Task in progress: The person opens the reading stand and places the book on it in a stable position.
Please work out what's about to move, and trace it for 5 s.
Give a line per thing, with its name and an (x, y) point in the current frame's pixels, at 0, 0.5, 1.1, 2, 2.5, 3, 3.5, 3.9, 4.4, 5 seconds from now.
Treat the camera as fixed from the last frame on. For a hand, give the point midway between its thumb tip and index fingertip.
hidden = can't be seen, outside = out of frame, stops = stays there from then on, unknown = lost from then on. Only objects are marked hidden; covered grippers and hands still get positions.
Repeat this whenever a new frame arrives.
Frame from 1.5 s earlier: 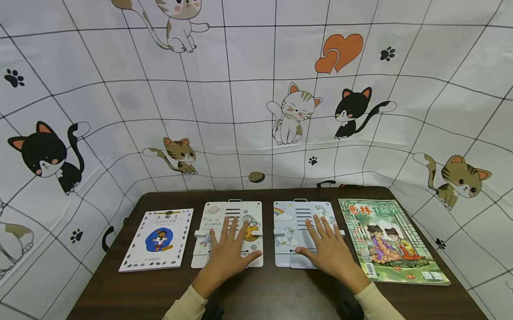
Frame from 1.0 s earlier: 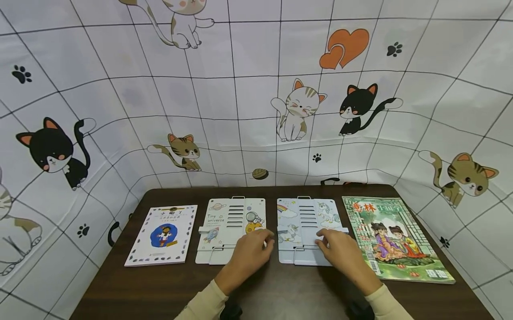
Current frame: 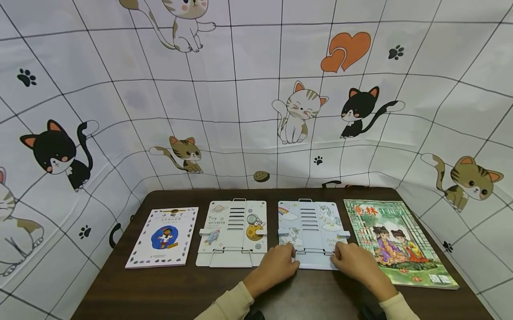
light blue unicorn reading stand: (311, 233) (311, 233) (311, 233) (311, 233) (311, 234) (311, 233) (312, 233) (311, 233) (311, 230) (313, 217)
left hand: (292, 257) (292, 257) (291, 258) (292, 260) (293, 260) (294, 261) (279, 222) (276, 223) (277, 220) (279, 206)
right hand: (332, 257) (334, 259) (332, 264) (333, 265) (333, 265) (334, 264) (339, 219) (336, 222) (337, 218) (342, 212)

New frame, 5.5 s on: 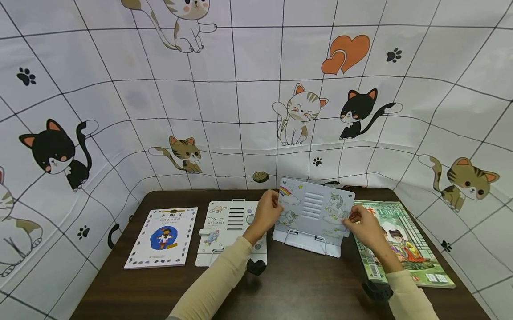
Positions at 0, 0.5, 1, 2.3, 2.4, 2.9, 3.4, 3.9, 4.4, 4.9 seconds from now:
light blue unicorn reading stand: (312, 216) (310, 216) (304, 219) (295, 219) (294, 218) (289, 216) (291, 215) (293, 216) (300, 208) (304, 209)
left hand: (278, 202) (276, 198) (277, 192) (284, 203) (286, 212) (291, 227) (292, 227) (291, 229) (279, 215) (274, 200)
right hand: (341, 217) (338, 225) (321, 233) (291, 241) (290, 241) (293, 230) (294, 175) (291, 173) (315, 173) (332, 183)

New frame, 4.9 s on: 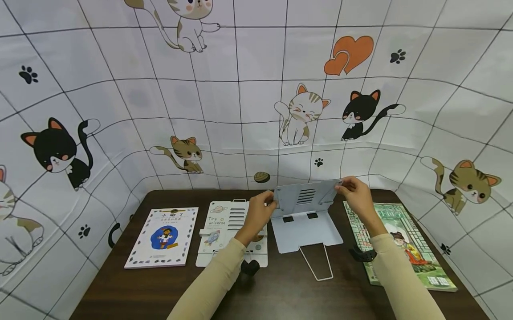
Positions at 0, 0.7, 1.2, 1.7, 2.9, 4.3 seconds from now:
right hand: (334, 184) (337, 203) (308, 280) (310, 279) (313, 229) (313, 229)

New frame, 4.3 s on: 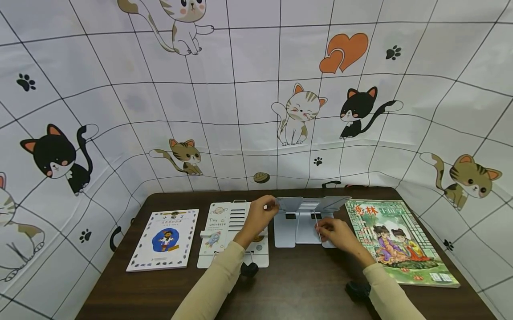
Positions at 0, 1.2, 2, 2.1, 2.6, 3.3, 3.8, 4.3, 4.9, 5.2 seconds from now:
left hand: (275, 206) (275, 201) (298, 221) (303, 224) (327, 235) (325, 225) (290, 191) (288, 189) (296, 190) (296, 190)
right hand: (313, 228) (345, 196) (342, 180) (339, 177) (318, 172) (312, 172) (338, 202) (332, 234) (323, 243) (323, 243)

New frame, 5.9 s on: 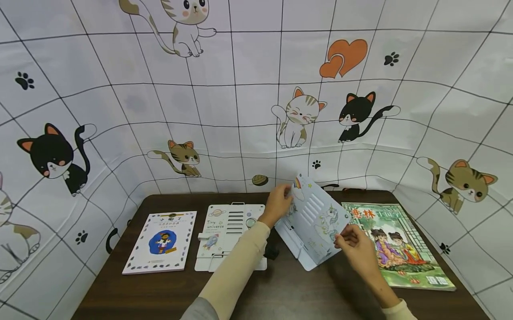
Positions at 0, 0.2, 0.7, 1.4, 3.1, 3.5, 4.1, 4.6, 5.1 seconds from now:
light blue unicorn reading stand: (312, 220) (310, 217) (308, 208) (305, 205) (311, 230) stops
green illustrated magazine: (393, 243) (393, 243) (393, 243) (393, 243) (383, 242) (383, 241) (387, 232) (381, 222) (358, 206)
left hand: (289, 191) (284, 192) (277, 196) (273, 199) (348, 253) (346, 252) (347, 243) (341, 229) (318, 209)
right hand: (333, 234) (337, 226) (339, 202) (332, 193) (399, 241) unknown

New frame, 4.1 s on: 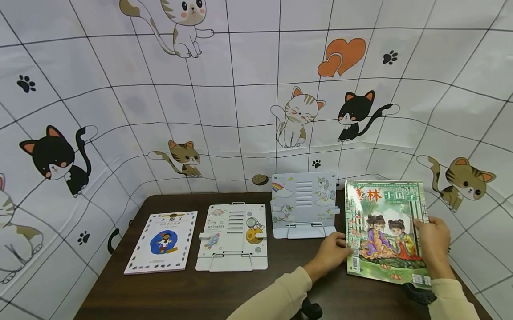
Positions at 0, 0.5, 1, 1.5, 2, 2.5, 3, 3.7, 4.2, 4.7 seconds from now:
green illustrated magazine: (386, 230) (380, 221) (357, 205) (331, 183) (317, 176) (310, 167) (308, 167) (308, 178) (306, 187) (305, 191)
left hand: (347, 242) (341, 227) (318, 208) (294, 190) (281, 185) (275, 179) (275, 180) (274, 188) (272, 196) (272, 199)
right hand: (419, 216) (409, 206) (383, 193) (360, 187) (344, 180) (336, 171) (334, 171) (333, 179) (331, 188) (331, 190)

